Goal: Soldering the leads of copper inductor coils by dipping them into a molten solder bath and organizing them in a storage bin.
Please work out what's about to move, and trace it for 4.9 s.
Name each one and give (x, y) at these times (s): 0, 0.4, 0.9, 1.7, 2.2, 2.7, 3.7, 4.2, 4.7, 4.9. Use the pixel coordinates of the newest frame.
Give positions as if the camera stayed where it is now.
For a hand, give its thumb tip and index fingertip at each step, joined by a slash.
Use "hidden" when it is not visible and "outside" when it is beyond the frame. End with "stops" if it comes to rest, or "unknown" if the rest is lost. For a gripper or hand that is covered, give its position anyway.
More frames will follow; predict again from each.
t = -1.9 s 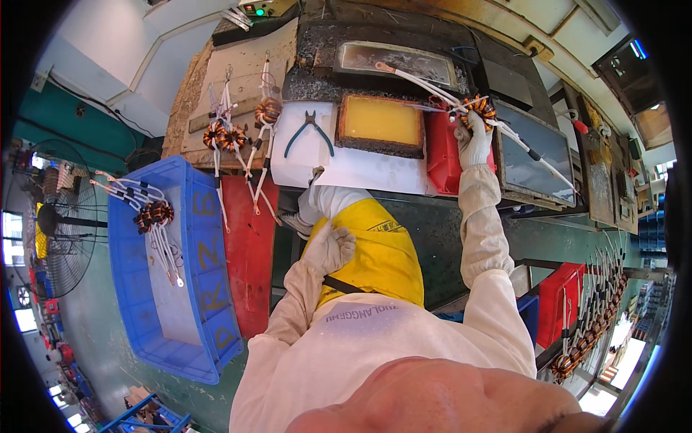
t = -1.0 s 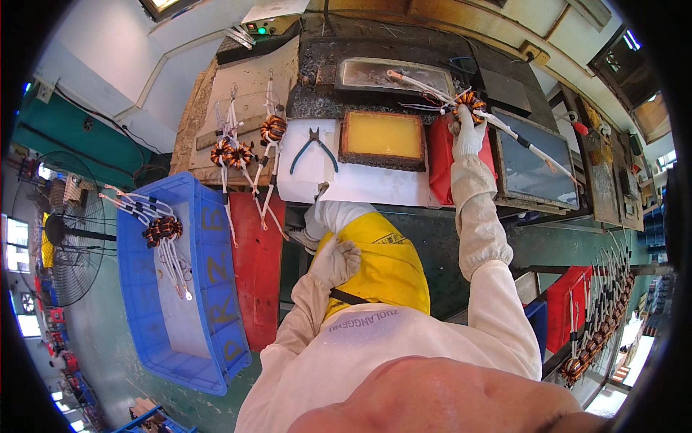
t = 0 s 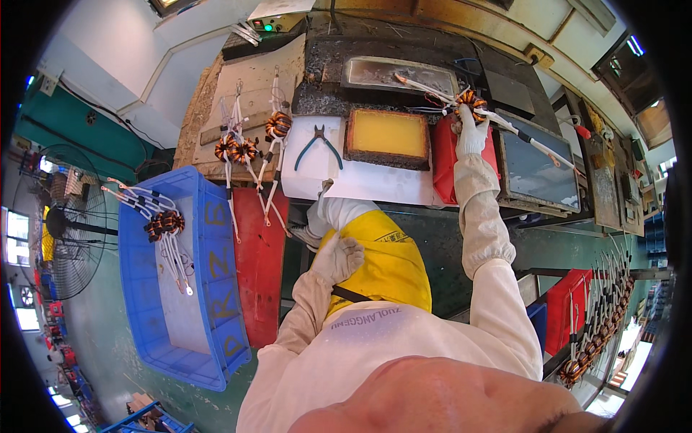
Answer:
left hand: (337, 233)/(352, 241) (280, 260)/(267, 255) (287, 277)/(260, 262) (289, 276)/(261, 261) (288, 278)/(261, 262) (287, 250)/(263, 232) stops

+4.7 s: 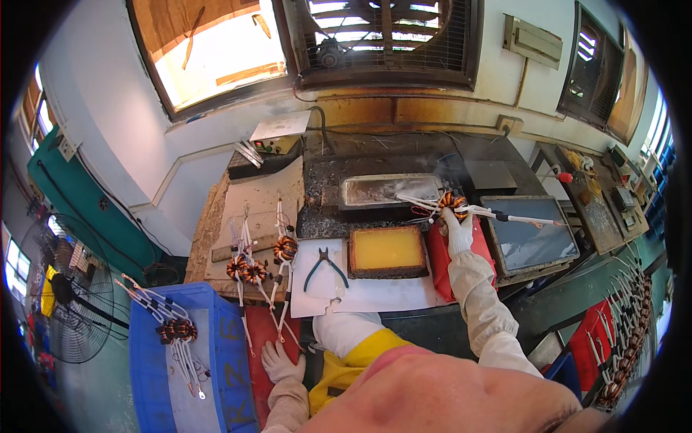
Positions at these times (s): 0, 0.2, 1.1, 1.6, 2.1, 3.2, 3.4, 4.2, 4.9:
copper toroidal coil with white leads: (453, 206) (453, 209) (454, 207) (458, 205) (471, 207) (461, 206) stops
right hand: (447, 210)/(454, 207) (447, 212)/(455, 210) (448, 211)/(455, 209) (454, 209)/(460, 207) (466, 209)/(468, 205) (451, 214)/(460, 205) stops

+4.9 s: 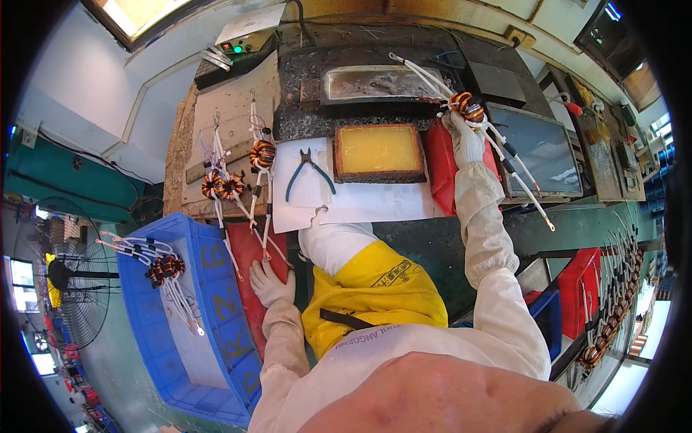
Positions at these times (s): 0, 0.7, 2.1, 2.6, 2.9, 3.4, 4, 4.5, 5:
copper toroidal coil with white leads: (467, 107) (471, 107) (465, 88) (475, 89) (503, 105) (529, 169) (500, 205) (494, 219) (478, 222)
right hand: (453, 116)/(465, 106) (459, 115)/(462, 108) (456, 99)/(458, 92) (465, 101)/(467, 92) (490, 109)/(493, 102) (533, 166)/(531, 161) (519, 217)/(506, 199) (507, 228)/(487, 216) (519, 203)/(515, 193)

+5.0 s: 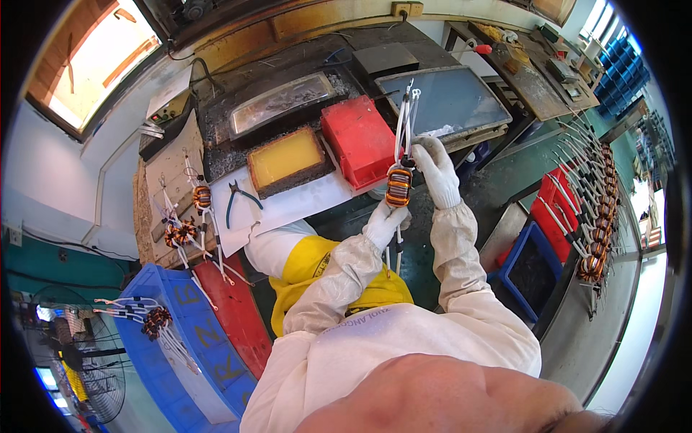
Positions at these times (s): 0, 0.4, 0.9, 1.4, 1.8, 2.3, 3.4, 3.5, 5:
copper toroidal coil with white leads: (399, 185) (400, 187) (402, 190) (408, 195) (416, 207) (409, 204) (390, 240) stops
left hand: (405, 211)/(405, 206) (406, 212)/(404, 206) (406, 214)/(405, 207) (405, 221)/(398, 210) (420, 232)/(408, 213) (411, 232)/(401, 211) (402, 257)/(406, 234) (402, 257)/(406, 234) (403, 259)/(401, 241)
right hand: (419, 149)/(415, 142) (412, 146)/(412, 143) (419, 148)/(414, 146) (433, 150)/(420, 154) (450, 160)/(431, 160) (437, 163)/(424, 161) (405, 219)/(405, 211) (405, 219)/(405, 211) (437, 157)/(420, 154)

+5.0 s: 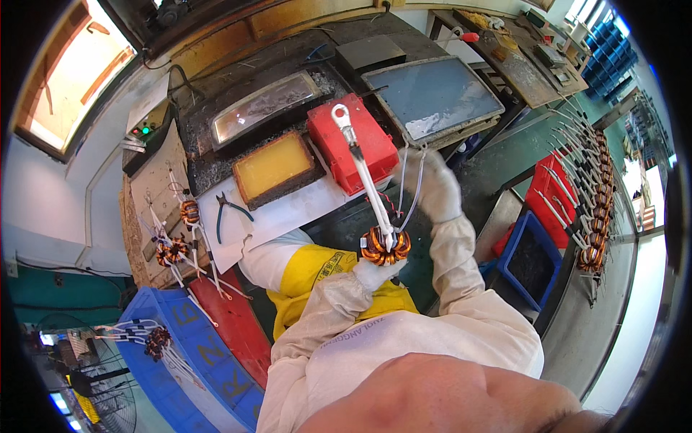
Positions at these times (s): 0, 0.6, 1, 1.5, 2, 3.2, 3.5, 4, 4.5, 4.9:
copper toroidal coil with white leads: (385, 245) (391, 240) (392, 241) (393, 241) (389, 239) (381, 230) (386, 218) (200, 198) (174, 246) (164, 230)
left hand: (402, 262)/(398, 244) (406, 260)/(402, 247) (408, 258)/(405, 246) (407, 259)/(403, 251) (404, 258)/(400, 249) (402, 249)/(398, 244) (398, 238)/(393, 227) (222, 218)/(231, 220) (188, 254)/(190, 253) (178, 234)/(180, 239)
right hand: (434, 158)/(415, 156) (446, 108)/(415, 98) (430, 110)/(412, 105) (427, 109)/(413, 102) (463, 108)/(457, 88) (389, 234)/(383, 201) (387, 219)/(386, 194) (351, 139)/(350, 123) (349, 140)/(347, 130) (356, 142)/(353, 131)

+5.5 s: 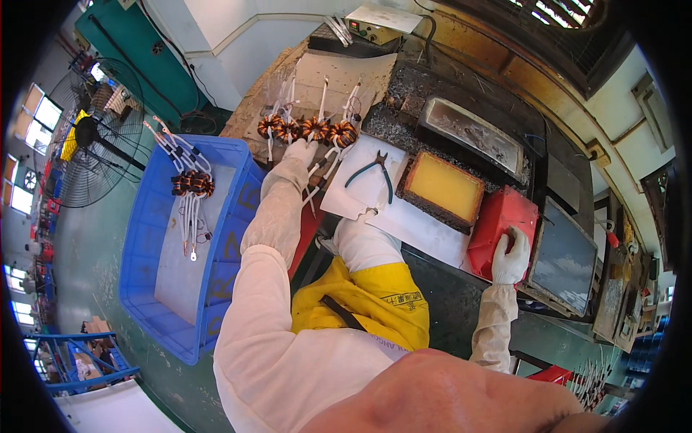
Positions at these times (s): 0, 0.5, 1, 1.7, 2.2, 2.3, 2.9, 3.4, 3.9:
copper toroidal coil with white leads: (202, 184) (202, 184) (202, 184) (202, 184) (201, 184) (206, 182) (203, 183) (206, 184) (215, 198)
left hand: (317, 144)/(306, 147) (314, 141)/(313, 144) (320, 147)/(312, 147) (209, 169)/(215, 165) (205, 189)/(195, 186) (211, 189)/(201, 186) (199, 185)/(195, 182) (186, 188)/(190, 186) (216, 195)/(207, 195)

